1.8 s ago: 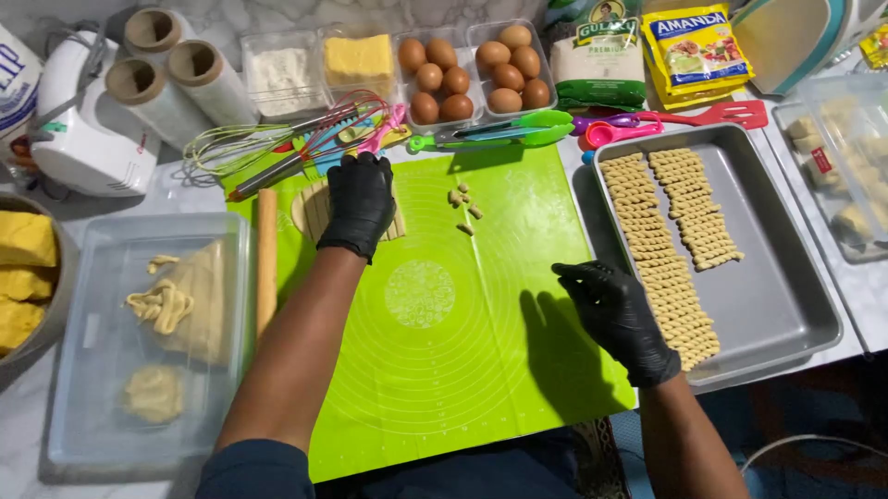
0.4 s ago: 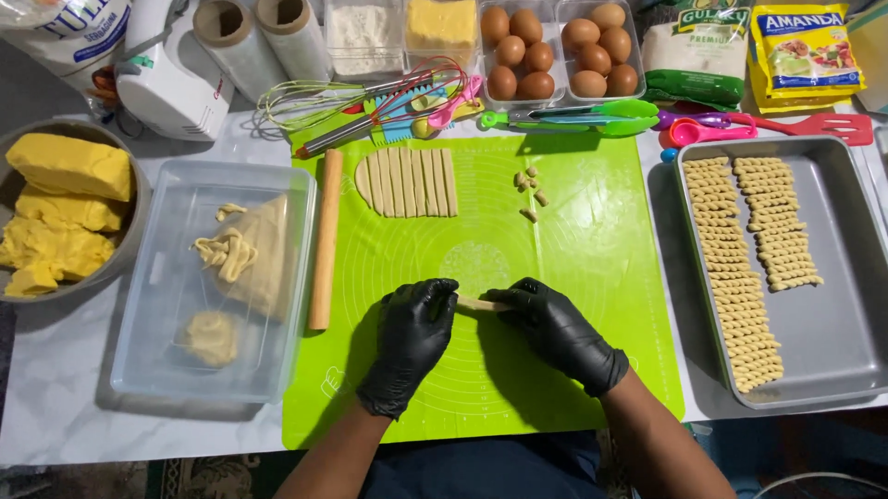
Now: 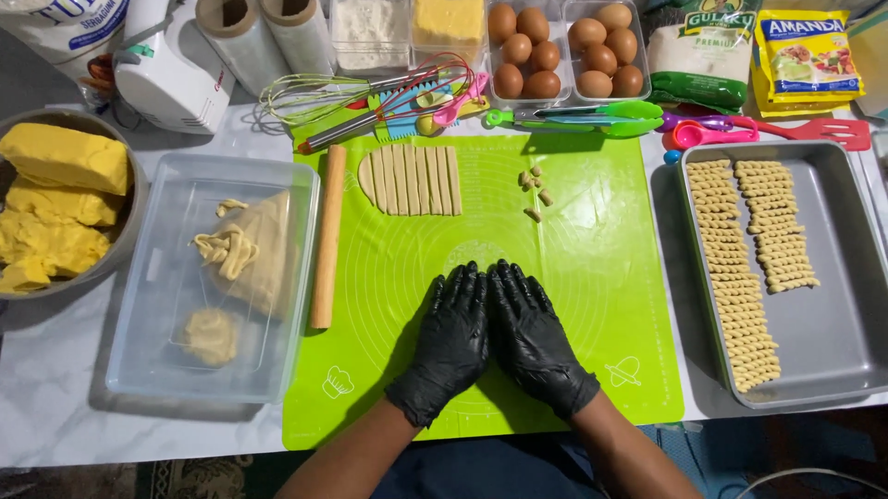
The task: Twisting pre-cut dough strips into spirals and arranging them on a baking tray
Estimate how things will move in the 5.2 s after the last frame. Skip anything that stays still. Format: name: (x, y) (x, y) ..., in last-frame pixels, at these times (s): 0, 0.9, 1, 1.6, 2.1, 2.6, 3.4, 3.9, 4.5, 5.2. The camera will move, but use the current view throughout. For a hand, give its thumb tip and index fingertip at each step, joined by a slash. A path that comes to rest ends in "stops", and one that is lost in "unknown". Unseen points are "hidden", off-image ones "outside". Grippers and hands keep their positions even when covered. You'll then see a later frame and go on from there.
pale dough strip: hidden hidden hidden (488, 306) (489, 309) (491, 312) (493, 298) (502, 307) (510, 294) (505, 290)
left hand: (491, 324)/(486, 277) (492, 340)/(490, 292) (490, 348)/(483, 298) (477, 348)/(476, 298) (485, 330)/(476, 284) (487, 359)/(479, 305) (502, 353)/(472, 282) (495, 365)/(464, 295) (493, 352)/(458, 283) (500, 343)/(476, 274)
right hand: (495, 324)/(489, 279) (499, 335)/(493, 287) (493, 339)/(492, 285) (497, 339)/(496, 291) (486, 325)/(486, 275) (498, 363)/(500, 309) (503, 327)/(514, 270) (524, 359)/(547, 296) (544, 327)/(568, 267) (524, 328)/(538, 269)

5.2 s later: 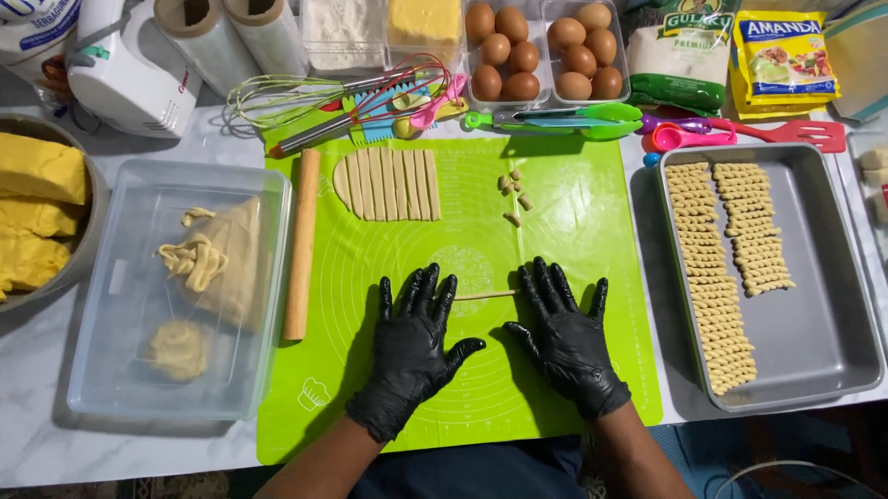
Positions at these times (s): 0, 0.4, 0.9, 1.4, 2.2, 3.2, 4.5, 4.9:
left hand: (481, 347)/(456, 278) (461, 358)/(436, 289) (457, 343)/(425, 276) (460, 363)/(427, 293) (453, 339)/(415, 274) (489, 336)/(471, 270) (396, 340)/(422, 303) (386, 310)/(421, 278)
right hand: (506, 331)/(519, 272) (524, 342)/(536, 283) (532, 330)/(545, 273) (489, 354)/(495, 296) (511, 333)/(523, 277) (515, 351)/(530, 292) (532, 297)/(530, 253) (551, 298)/(537, 270)

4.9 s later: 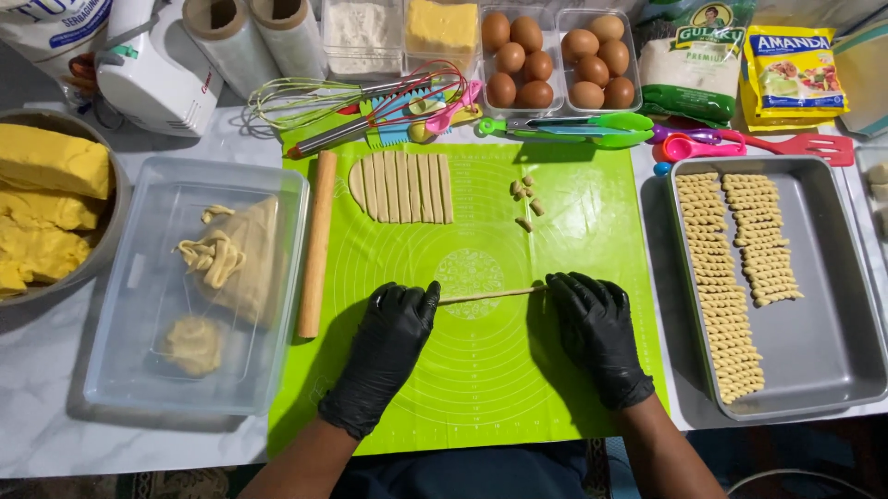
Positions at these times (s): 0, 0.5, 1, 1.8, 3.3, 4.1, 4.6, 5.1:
pale dough strip: (488, 294) (492, 295) (491, 297) (489, 288) (482, 275) (498, 287) (486, 281) (484, 279)
left hand: (397, 313)/(433, 282) (423, 335)/(437, 314) (409, 340)/(445, 302) (427, 288)/(437, 271) (407, 323)/(418, 296) (437, 321)/(451, 288) (421, 327)/(442, 298) (415, 308)/(426, 291)
right hand: (561, 307)/(549, 278) (556, 284)/(539, 267) (526, 329)/(544, 281) (559, 298)/(548, 280) (551, 280)/(546, 272) (561, 318)/(555, 277) (549, 288)/(527, 253) (551, 269)/(542, 254)

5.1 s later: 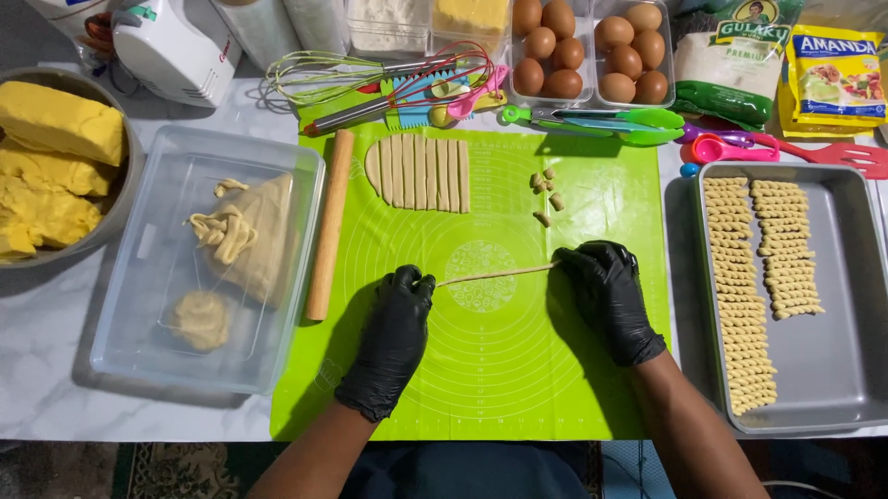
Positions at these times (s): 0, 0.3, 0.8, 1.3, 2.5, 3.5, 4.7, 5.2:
pale dough strip: (494, 274) (497, 278) (506, 303) (515, 313) (506, 299) (486, 272) (485, 274) (495, 267)
left hand: (422, 300)/(434, 283) (423, 294)/(426, 286) (510, 307)/(504, 268) (502, 310)/(486, 234) (483, 304)/(478, 294) (464, 264)/(455, 261) (461, 278)/(456, 277) (455, 276)/(491, 251)
right hand: (564, 268)/(556, 252) (568, 273)/(564, 265) (517, 307)/(511, 292) (527, 307)/(523, 297) (541, 305)/(541, 298) (513, 278)/(509, 269) (528, 288)/(521, 275) (523, 275)/(519, 263)

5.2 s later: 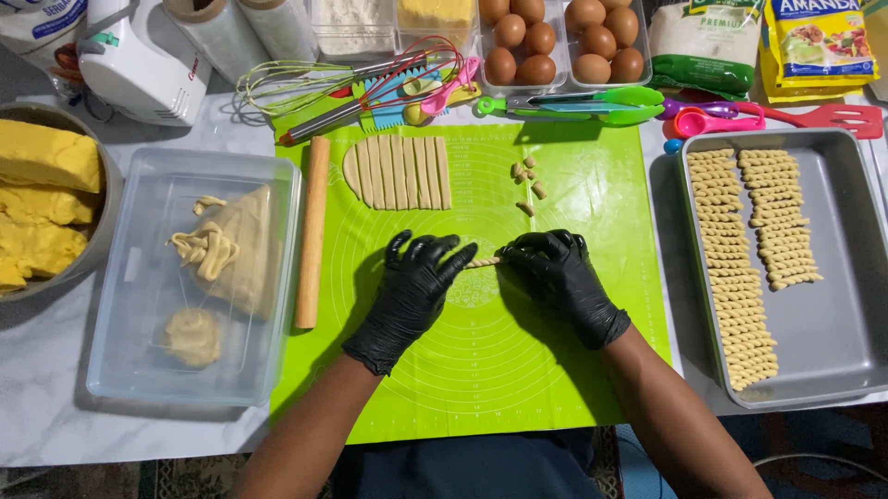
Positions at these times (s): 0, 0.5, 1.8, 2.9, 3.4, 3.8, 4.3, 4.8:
pale dough strip: (481, 262) (498, 258) hidden hidden (478, 262) (483, 262) (644, 272) (828, 297)
teal plastic dough scraper: (558, 105) (558, 105) (534, 186) (568, 107) stops
left hand: (443, 274)/(475, 247) (473, 284)/(497, 263) (468, 284)/(499, 262) (466, 283)/(496, 256) (453, 280)/(452, 270) (457, 272)/(455, 264) (608, 275)/(609, 265) (793, 306)/(785, 308)
right hand: (510, 267)/(505, 256) (579, 162)/(590, 107) (553, 219)/(541, 182) (527, 237)/(522, 226) (501, 266)/(501, 254) (510, 266)/(509, 255) (692, 287)/(693, 273) (856, 303)/(863, 292)

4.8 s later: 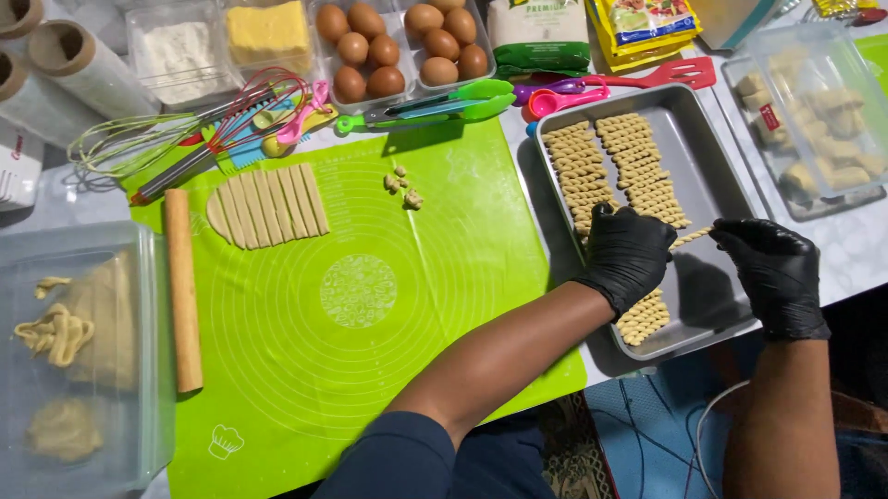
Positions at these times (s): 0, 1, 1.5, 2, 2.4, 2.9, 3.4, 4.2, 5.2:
pale dough strip: (691, 236) (669, 241) stops
pale dough strip: (316, 198) (316, 198) (316, 198) (327, 198) (308, 228) (391, 304) (386, 310) (379, 318) (377, 329)
left hand: (667, 251)/(660, 254) (589, 233)/(585, 240) (300, 261)/(304, 256) (280, 267)/(279, 253) (331, 272)/(287, 228) (372, 314)/(372, 310) (383, 346)/(377, 294) (365, 369)/(363, 312) (364, 382)/(364, 322)
right hand: (713, 236)/(717, 225) (718, 236)/(709, 220) (443, 246)/(433, 236) (308, 170)/(309, 165) (322, 213)/(321, 203) (408, 300)/(402, 285) (398, 342)/(376, 300) (405, 346)/(390, 300) (394, 373)/(384, 320)

